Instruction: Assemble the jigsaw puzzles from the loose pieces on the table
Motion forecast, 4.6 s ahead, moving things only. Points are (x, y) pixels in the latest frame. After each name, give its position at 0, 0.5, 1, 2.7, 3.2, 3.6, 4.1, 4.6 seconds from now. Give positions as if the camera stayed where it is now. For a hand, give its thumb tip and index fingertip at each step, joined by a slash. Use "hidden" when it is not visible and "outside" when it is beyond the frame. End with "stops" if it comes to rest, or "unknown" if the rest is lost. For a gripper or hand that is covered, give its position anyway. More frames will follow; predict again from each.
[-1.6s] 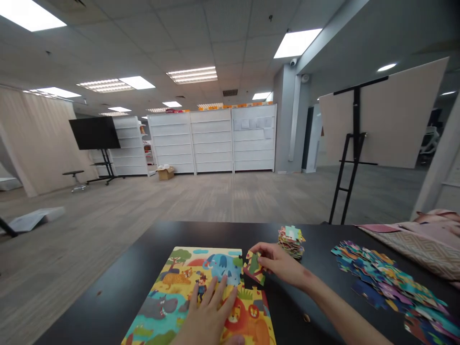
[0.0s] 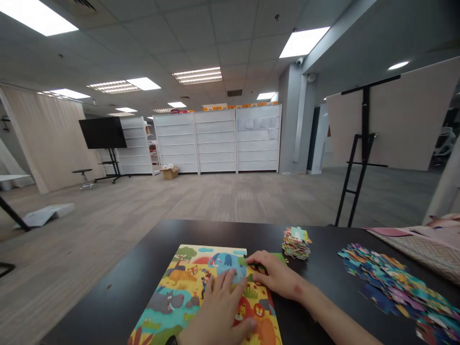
safari animal puzzle: (208, 294) (208, 294) (208, 294) (208, 272) (171, 274) (157, 259) (154, 254) (150, 258)
green treetop corner piece: (278, 259) (272, 261) (257, 262) (249, 274) (197, 286) (157, 296) (155, 294) (152, 292)
stack of farm puzzle pieces: (296, 242) (296, 242) (296, 242) (296, 242) (296, 242) (296, 242) (295, 242) (259, 257)
left hand: (256, 323)/(248, 280) (266, 327)/(260, 282) (275, 330)/(263, 285) (215, 310)/(223, 281) (210, 294)/(204, 270) (181, 269)/(180, 247) (179, 257)/(179, 241) (253, 307)/(242, 250)
right hand: (256, 270)/(247, 261) (281, 272)/(263, 254) (256, 253)/(256, 249) (251, 265)/(245, 254) unknown

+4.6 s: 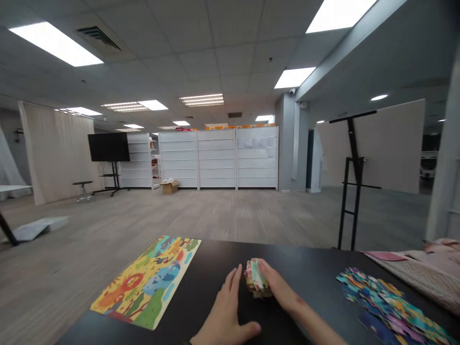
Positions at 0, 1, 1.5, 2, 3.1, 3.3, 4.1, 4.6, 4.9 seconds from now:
stack of farm puzzle pieces: (257, 278) (245, 294) (261, 290) (243, 291) (267, 283) (268, 280) stops
teal piece with red roof tip: hidden hidden hidden (222, 295) (230, 322) (230, 322) (221, 334) stops
cream and brown cow piece: hidden hidden hidden hidden (254, 297) (249, 298) (245, 321) (230, 322) (229, 321)
teal and green piece: hidden outside outside hidden (283, 334) stops
cream fence piece: hidden hidden hidden hidden hidden hidden (245, 306) (231, 303) (222, 295)
left hand: (250, 333)/(240, 270) (219, 310)/(226, 283) (253, 318)/(253, 277) (224, 329)/(225, 280) outside/(248, 326) outside/(240, 307) (227, 308)/(229, 296) (228, 342)/(237, 306) (219, 319)/(226, 290)
right hand: (258, 259)/(249, 260) (256, 292)/(249, 290) outside/(264, 304) (256, 317)/(244, 281) (276, 294)/(264, 293) (261, 317)/(251, 308) (256, 317)/(247, 306) (269, 322)/(254, 310) (279, 291)/(261, 280)

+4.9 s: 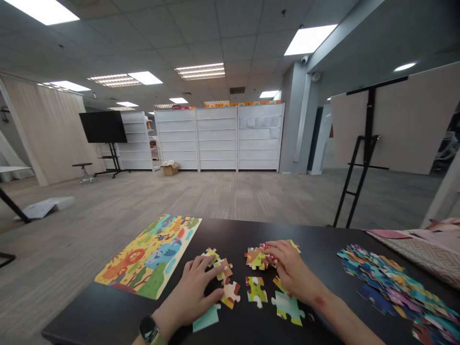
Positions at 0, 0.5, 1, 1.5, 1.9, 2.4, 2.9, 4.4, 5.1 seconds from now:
teal piece with red roof tip: (206, 318) (211, 307) (215, 297) hidden hidden hidden hidden hidden (196, 286)
green piece with white patches: (256, 290) (256, 290) (256, 290) (256, 290) (256, 302) hidden hidden hidden hidden
brown cow-spotted piece: hidden (283, 283) (272, 288) (271, 285) (248, 298) (261, 285) (266, 297) (272, 278) (269, 280)
cream and brown cow piece: (230, 293) (234, 287) (233, 287) (233, 288) (233, 291) (226, 302) (236, 303) (254, 291) (257, 296)
pink snout piece: (193, 276) (189, 272) (189, 272) (189, 272) (189, 272) (189, 272) (189, 272) (232, 291) (234, 294)
left hand: (220, 291)/(228, 265) (238, 294)/(242, 283) (226, 305)/(229, 273) (228, 292)/(230, 280) (230, 300)/(233, 289) (212, 296)/(235, 279) (232, 305)/(242, 297) (234, 304)/(245, 284) (201, 297)/(214, 273)
right hand: (281, 267)/(262, 257) (287, 287)/(289, 280) (273, 309)/(266, 287) (279, 297)/(264, 282) (267, 305)/(253, 288) (265, 298)/(253, 285) (267, 315)/(251, 293) (277, 283)/(266, 273) (260, 313)/(249, 286)

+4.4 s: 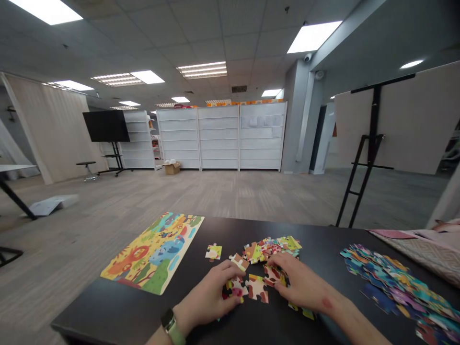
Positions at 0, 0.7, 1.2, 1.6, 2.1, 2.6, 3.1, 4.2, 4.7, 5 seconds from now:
cream and brown cow piece: (257, 288) (260, 293) (264, 291) (262, 288) (263, 284) (261, 304) (283, 302) stops
pink snout piece: (236, 288) (237, 291) (242, 308) (253, 322) (252, 314) (234, 287) (247, 291) (253, 296) (262, 290) (257, 284)
left hand: (237, 301)/(248, 282) (205, 294)/(217, 271) (234, 316)/(244, 311) (247, 331)/(255, 320) (244, 326)/(250, 288) (229, 295)/(232, 283) (245, 284)/(247, 274) (206, 312)/(231, 278) (192, 288)/(206, 264) (197, 286)/(206, 264)
right hand: (280, 281)/(269, 272) (263, 311)/(252, 284) (275, 277)/(263, 277) (272, 290)/(262, 280) (266, 277)/(253, 268) (267, 294)/(264, 295) (269, 279)/(260, 278) (264, 301)/(259, 296) (272, 294)/(265, 290) (264, 288)/(262, 288)

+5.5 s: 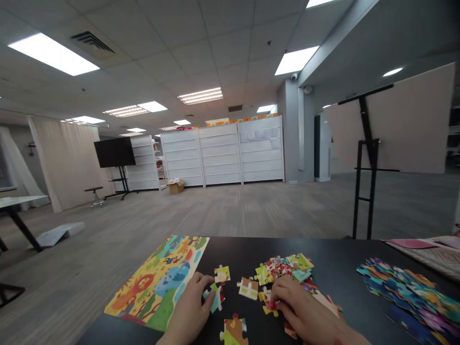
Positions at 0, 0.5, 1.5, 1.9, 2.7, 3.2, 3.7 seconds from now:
teal piece with red roof tip: (214, 298) (230, 293) (218, 295) (220, 296) (231, 286) (235, 300) (239, 302)
pink snout piece: (270, 302) (279, 311) stops
red striped roof piece: hidden hidden (280, 259) (237, 310) (228, 306) (212, 311) (218, 313)
left hand: (212, 291)/(218, 284) (220, 299)/(232, 294) (217, 307)/(222, 285) (218, 306)/(226, 285) (230, 323)/(234, 299) (208, 321)/(213, 310) (221, 321)/(220, 308)
right hand: (281, 303)/(272, 313) (292, 284)/(276, 262) (288, 270)/(285, 260) (250, 321)/(244, 314) (245, 327)/(241, 305) (248, 310)/(241, 306) (251, 316)/(241, 305)

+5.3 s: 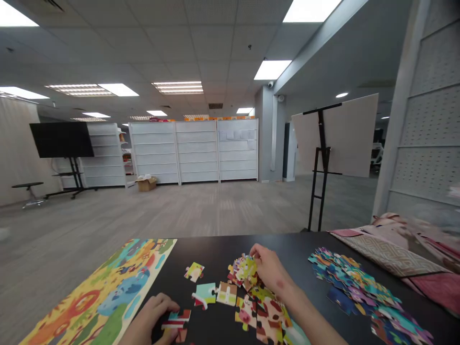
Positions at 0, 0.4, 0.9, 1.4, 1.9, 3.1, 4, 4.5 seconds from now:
stack of farm puzzle pieces: (249, 270) (242, 275) (236, 279) (227, 279) stops
red striped roof piece: hidden (176, 324) (178, 315) (179, 311) (187, 309) (200, 315) (200, 315) hidden
red barn window piece: hidden hidden (228, 287) (231, 271) (225, 256) (184, 298) (200, 307) (178, 284)
red and purple barn piece: hidden hidden hidden hidden (231, 257) (210, 276) (201, 286) (192, 308)
right hand: (261, 260)/(251, 258) (252, 262)/(248, 256) (243, 277)/(237, 274) (240, 266)/(240, 267) (231, 261)/(234, 257) (209, 267)/(213, 263) (203, 278)/(208, 278) (195, 301)/(201, 293)

